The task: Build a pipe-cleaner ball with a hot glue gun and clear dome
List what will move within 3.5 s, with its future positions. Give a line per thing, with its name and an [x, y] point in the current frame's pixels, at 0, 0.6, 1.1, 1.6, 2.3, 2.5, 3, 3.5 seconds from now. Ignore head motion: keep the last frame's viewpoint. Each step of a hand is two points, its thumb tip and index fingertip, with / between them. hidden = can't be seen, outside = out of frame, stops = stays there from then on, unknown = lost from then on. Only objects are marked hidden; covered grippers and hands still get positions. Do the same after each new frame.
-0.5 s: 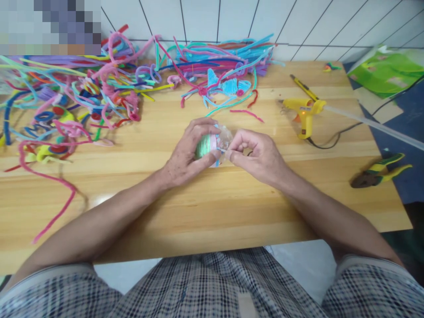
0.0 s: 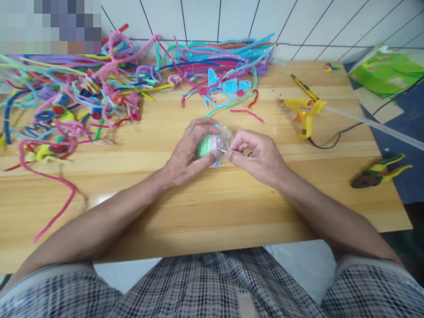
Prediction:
small metal scissors: [225, 152] [225, 153] [226, 152] [257, 117] [261, 127] [260, 131] stops
right hand: [228, 155]/[232, 157] [228, 154]/[233, 157] [227, 155]/[231, 157] [253, 120]/[254, 124] [266, 127]/[264, 129] [272, 127]/[285, 145] [264, 136]/[279, 153] [249, 136]/[266, 152]

